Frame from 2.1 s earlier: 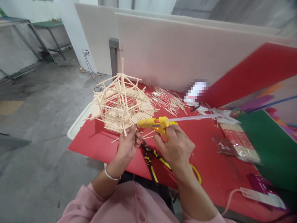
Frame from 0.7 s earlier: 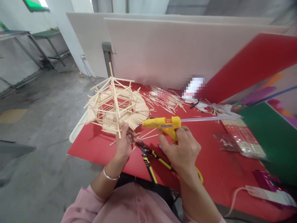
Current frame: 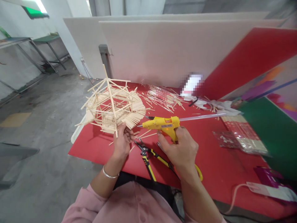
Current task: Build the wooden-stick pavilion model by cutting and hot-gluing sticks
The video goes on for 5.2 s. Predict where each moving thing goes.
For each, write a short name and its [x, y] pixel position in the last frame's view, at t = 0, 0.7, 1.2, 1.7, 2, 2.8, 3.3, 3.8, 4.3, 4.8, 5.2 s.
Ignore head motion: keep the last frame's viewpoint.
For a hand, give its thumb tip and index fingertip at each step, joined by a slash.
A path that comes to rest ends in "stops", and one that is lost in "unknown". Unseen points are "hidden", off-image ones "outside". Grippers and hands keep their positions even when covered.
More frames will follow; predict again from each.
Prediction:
yellow hot glue gun: [166, 126] [182, 133] [191, 137] stops
clear printed chopstick wrapper: hidden hidden hidden hidden hidden hidden hidden hidden hidden [165, 112] [167, 120]
left hand: [126, 122]/[128, 129] [126, 136]/[124, 141] [137, 149]/[136, 150] [137, 155]/[135, 157] [134, 148]/[133, 158] [123, 150]/[125, 150] [124, 151]/[125, 150] [154, 133]/[156, 134] [154, 133]/[155, 134] [153, 127]/[144, 120] unknown

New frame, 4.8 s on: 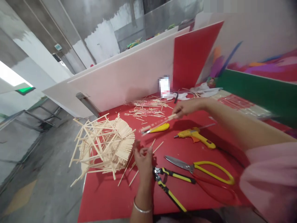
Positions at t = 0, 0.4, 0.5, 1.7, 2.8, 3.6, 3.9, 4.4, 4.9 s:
clear printed chopstick wrapper: [155, 123] [158, 135] [153, 135] hidden [139, 146] stops
wooden chopstick: [162, 121] [158, 130] [153, 131] [208, 116] [166, 173] [162, 175] [160, 171] [128, 190] [135, 182]
wooden chopstick: [162, 122] [161, 133] [156, 134] [223, 127] [174, 192] [164, 192] [162, 185] [149, 175] [132, 191]
right hand: [173, 117]/[176, 119] [162, 126]/[161, 126] [156, 125]/[158, 125] [256, 93]/[240, 93] [167, 172]/[165, 168] [173, 173]/[173, 167] [173, 169]/[173, 163] [159, 177]/[150, 174] [161, 182]/[158, 171]

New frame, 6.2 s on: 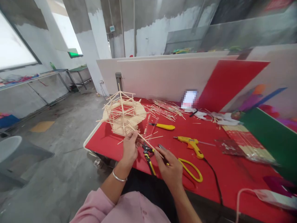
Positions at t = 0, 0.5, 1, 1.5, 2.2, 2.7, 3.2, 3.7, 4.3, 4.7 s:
black and yellow snips: [148, 156] [148, 156] [148, 156] [148, 156] [148, 156] [148, 156] [148, 156] [150, 157] [168, 160] [157, 158]
wooden chopstick: [145, 141] [140, 136] [140, 135] [139, 134] [139, 133] [140, 134] [142, 136] [141, 136] [144, 144] [142, 147]
left hand: [138, 131]/[139, 133] [134, 125]/[134, 131] [134, 125]/[135, 132] [134, 126]/[136, 130] [135, 127]/[138, 128] [136, 127]/[137, 128] [136, 127]/[137, 129] [136, 128]/[137, 129] [144, 139]/[146, 142] [144, 144]/[146, 147]
right hand: [156, 153]/[155, 149] [145, 143]/[144, 139] [145, 142]/[144, 139] [145, 141]/[143, 138] [145, 141]/[143, 138] [148, 142]/[145, 137] [155, 162]/[159, 154] [153, 172]/[157, 155] [171, 178]/[157, 162] [162, 169]/[160, 146]

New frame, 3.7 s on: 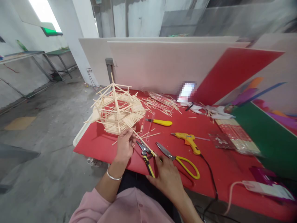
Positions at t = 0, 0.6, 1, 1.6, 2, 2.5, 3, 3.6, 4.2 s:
black and yellow snips: [147, 155] [169, 162] [157, 160] [155, 160] [153, 159] [154, 158] [155, 156] [152, 148] [152, 148]
wooden chopstick: [140, 139] [144, 149] [141, 153] [143, 149] [144, 146] [144, 154] [139, 148] [131, 149] [122, 154]
left hand: [134, 129]/[134, 130] [144, 144]/[146, 145] [144, 150]/[146, 152] [142, 151]/[147, 155] [141, 150]/[142, 156] [146, 152]/[146, 159] [143, 149]/[143, 150] [130, 140]/[128, 139] [119, 142]/[118, 142]
right hand: [151, 173]/[155, 155] [174, 187]/[157, 166] [163, 173]/[160, 148] [159, 170]/[157, 151] [158, 172]/[153, 151] [158, 171]/[152, 159] [159, 172]/[152, 156] [141, 156]/[141, 147] [123, 140]/[126, 130]

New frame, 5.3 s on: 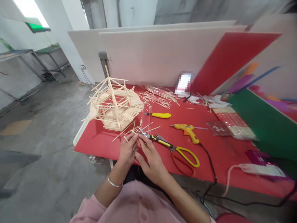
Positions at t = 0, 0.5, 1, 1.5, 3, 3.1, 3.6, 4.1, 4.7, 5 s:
yellow hot glue gun: [187, 130] [195, 128] [204, 125] [168, 116] [139, 110] [139, 110] [139, 110] [142, 112] [143, 116] [142, 116]
wooden chopstick: [127, 141] [133, 148] [133, 143] [132, 140] stops
short wooden stick piece: [135, 133] [130, 128] [126, 121] [125, 120] stops
left hand: [138, 134]/[136, 135] [133, 129]/[130, 132] [129, 122]/[128, 126] stops

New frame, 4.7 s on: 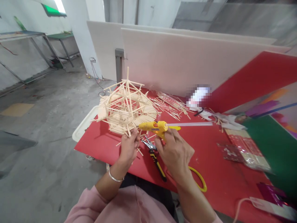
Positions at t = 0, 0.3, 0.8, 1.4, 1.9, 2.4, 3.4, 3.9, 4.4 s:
yellow hot glue gun: [157, 128] [156, 128] [163, 128] [163, 128] [165, 128] [173, 139] [193, 150] stops
black and yellow snips: [154, 155] [154, 155] [154, 155] [154, 155] [154, 155] [154, 155] [154, 155] [154, 155] [172, 166]
wooden chopstick: [139, 151] [140, 151] [141, 150] [141, 150] [141, 150] [139, 169] [133, 155] [130, 148] [133, 142]
left hand: [139, 129]/[136, 134] [139, 129]/[137, 133] [140, 128]/[138, 133] [138, 126]/[138, 132] [139, 130]/[138, 133] [141, 158]/[144, 157] [135, 154]/[134, 152] [132, 152]/[131, 146] [134, 146]/[132, 143]
right hand: [159, 134]/[163, 128] [159, 134]/[161, 126] [161, 133]/[169, 127] [161, 133]/[170, 128] [161, 134]/[170, 128] [170, 144]/[180, 144] [154, 166]/[164, 150] [156, 166]/[163, 151] [190, 174]/[160, 168]

